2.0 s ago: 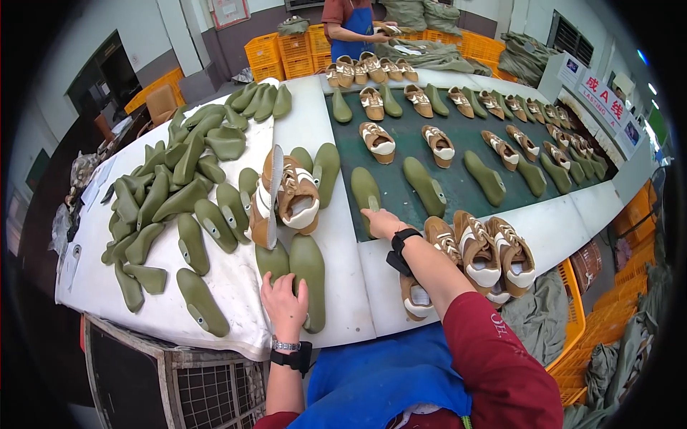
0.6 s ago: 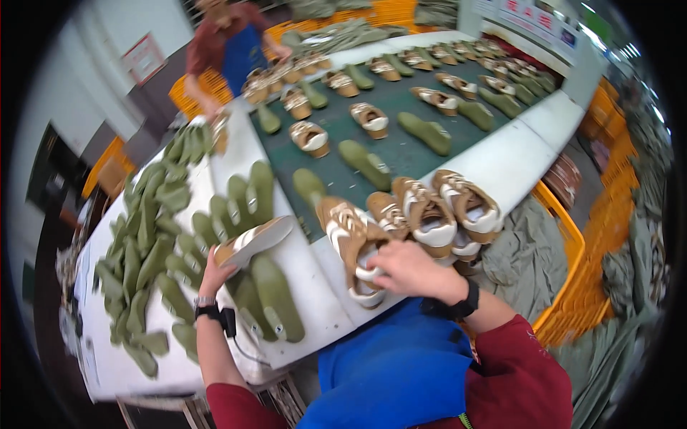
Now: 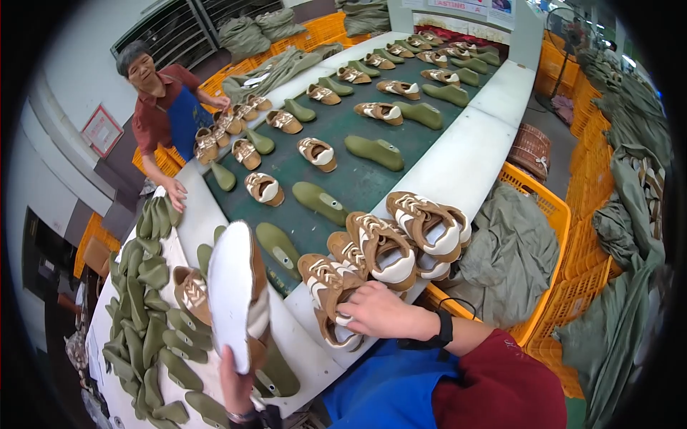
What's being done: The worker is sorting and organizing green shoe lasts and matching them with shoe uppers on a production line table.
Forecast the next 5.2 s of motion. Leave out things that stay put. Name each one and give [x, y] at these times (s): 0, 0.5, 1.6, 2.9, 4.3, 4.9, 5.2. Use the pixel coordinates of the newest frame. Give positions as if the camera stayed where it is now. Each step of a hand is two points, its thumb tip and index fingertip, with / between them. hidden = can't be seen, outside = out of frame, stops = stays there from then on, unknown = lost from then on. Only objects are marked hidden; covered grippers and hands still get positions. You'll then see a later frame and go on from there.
brown and white shoe upper: [239, 295] [302, 296] [270, 333] [261, 334] [299, 325] stops
left hand: [222, 346]/[235, 335] [306, 347]/[311, 336] [265, 346]/[275, 326] [274, 362]/[263, 331] [266, 352]/[254, 354] stops
right hand: [349, 327]/[341, 309] [330, 336]/[315, 320] [328, 360]/[310, 326] [340, 375]/[323, 356] [329, 350]/[328, 337] [329, 340]/[327, 330] [328, 348]/[328, 336]

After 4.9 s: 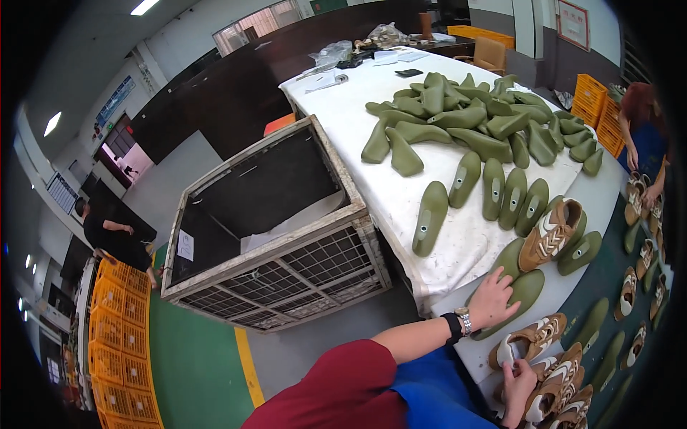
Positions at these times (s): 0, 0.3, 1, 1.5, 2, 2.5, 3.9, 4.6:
brown and white shoe upper: [528, 341] [531, 341] [539, 342] [549, 359] [628, 291] [607, 270] [619, 296] [619, 296]
brown and white shoe upper: [551, 234] [551, 234] [551, 234] [551, 234] [551, 234] [551, 234] [538, 220] [551, 258]
left hand: [515, 303]/[507, 293] [515, 305]/[508, 295] [503, 303]/[502, 291] [505, 303]/[504, 290] [502, 306]/[503, 292] [497, 309]/[498, 295] [519, 232]/[525, 207] [515, 238]/[523, 210]
right hand: [505, 367]/[514, 365] [501, 368]/[510, 368] [496, 364]/[503, 365] [519, 389]/[529, 383] [623, 305]/[628, 303] [602, 292]/[609, 278] [463, 283]/[471, 274] [481, 286]/[501, 271]

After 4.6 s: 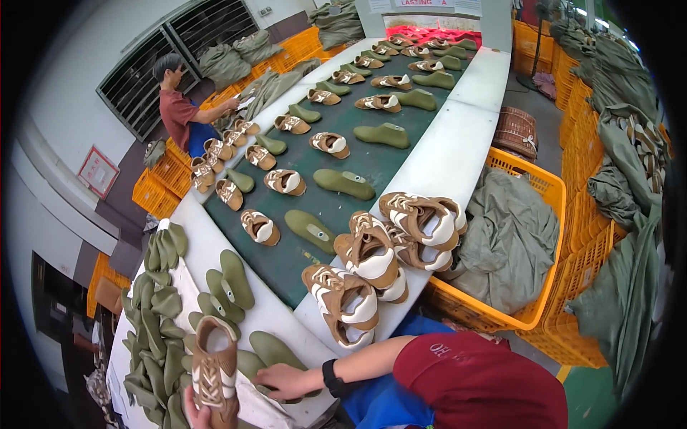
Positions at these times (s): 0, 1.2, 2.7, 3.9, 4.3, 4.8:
brown and white shoe upper: [215, 370] [245, 401] [282, 368] [305, 338] [308, 330] [308, 330]
green shoe last: [237, 428] [237, 428] [237, 428] [237, 428] [237, 428] [255, 408]
green shoe last: [251, 367] [251, 367] [251, 367] [260, 365] [266, 363] [266, 363]
left hand: [208, 405]/[192, 388] [232, 411]/[229, 390] [301, 380]/[263, 369] [295, 368]/[272, 367] [264, 395]/[235, 394] [278, 420]/[249, 416]
right hand: [272, 397]/[255, 380] [320, 416]/[303, 400] [301, 362]/[290, 348] [330, 374]/[313, 367] [323, 372]/[306, 360] [319, 374]/[297, 353]

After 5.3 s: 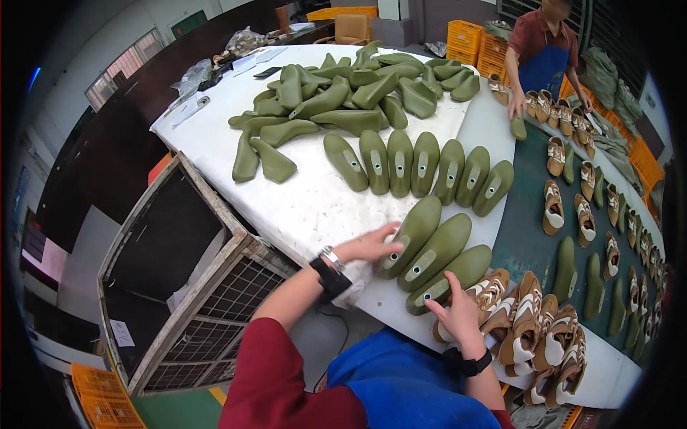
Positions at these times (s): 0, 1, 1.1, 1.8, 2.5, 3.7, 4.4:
green shoe last: [411, 235] [427, 225] stops
green shoe last: [274, 161] [273, 164] [277, 164] [377, 233] [383, 226] stops
green shoe last: [451, 278] [451, 284] [452, 284] [452, 280] [456, 288] [459, 267] [474, 266]
left hand: [393, 243]/[392, 216] [287, 179]/[263, 167] [290, 183]/[267, 170] [364, 259]/[354, 233] [276, 162]/[262, 148] [381, 176]/[363, 154] [412, 200]/[399, 174]
right hand: [427, 304]/[450, 271] [427, 316]/[449, 288] [428, 314]/[450, 287] [428, 304]/[448, 277] [434, 315]/[455, 288] [415, 295]/[433, 270] [413, 289]/[436, 263]

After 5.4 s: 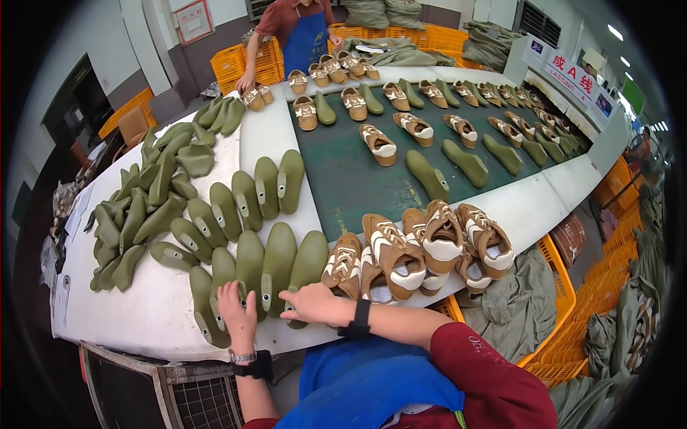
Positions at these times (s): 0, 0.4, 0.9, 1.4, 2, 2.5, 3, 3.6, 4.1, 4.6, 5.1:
brown and white shoe upper: [342, 268] [342, 268] [342, 268] [342, 268] [342, 268] [337, 277] [335, 283] [361, 301] [370, 298] [369, 308] [363, 319]
green shoe last: [307, 270] [309, 270] [336, 231] [356, 182] [358, 182] [380, 181] stops
left hand: [250, 296]/[234, 282] [267, 283]/[250, 271] [276, 279]/[260, 269] [274, 279]/[259, 271] [273, 280]/[258, 273] [271, 276]/[256, 269] [267, 277]/[251, 270] [267, 263]/[280, 254] [253, 252]/[263, 249] [250, 255]/[263, 251] [238, 254]/[255, 255]
right hand: [282, 317]/[285, 296] [292, 314]/[297, 300] [353, 212]/[348, 212] [362, 190]/[360, 187] [366, 201]/[361, 197] [359, 319]/[346, 312] [339, 341]/[327, 326] [390, 285]/[368, 293] [391, 287]/[370, 287] [378, 299]/[363, 300] [368, 313]/[354, 306]

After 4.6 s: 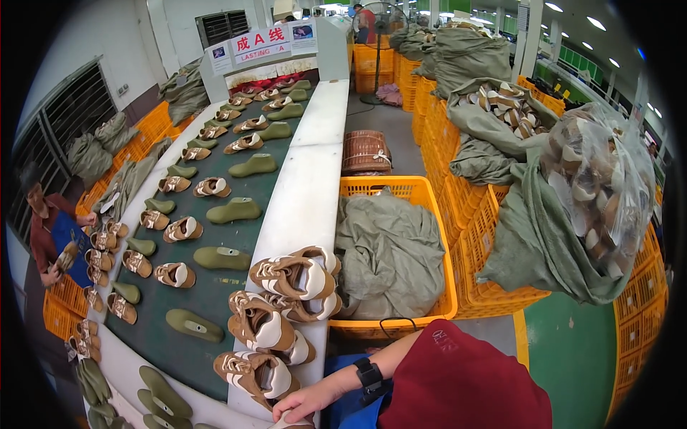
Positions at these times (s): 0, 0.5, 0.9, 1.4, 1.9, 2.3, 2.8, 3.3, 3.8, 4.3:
brown and white shoe upper: [292, 423] [302, 428] outside outside outside [300, 421] outside [241, 428] [175, 330] [148, 329]
right hand: [282, 421]/[279, 426] outside outside outside outside outside outside [290, 415]/[263, 409] [180, 333]/[171, 330] [169, 340]/[164, 337]

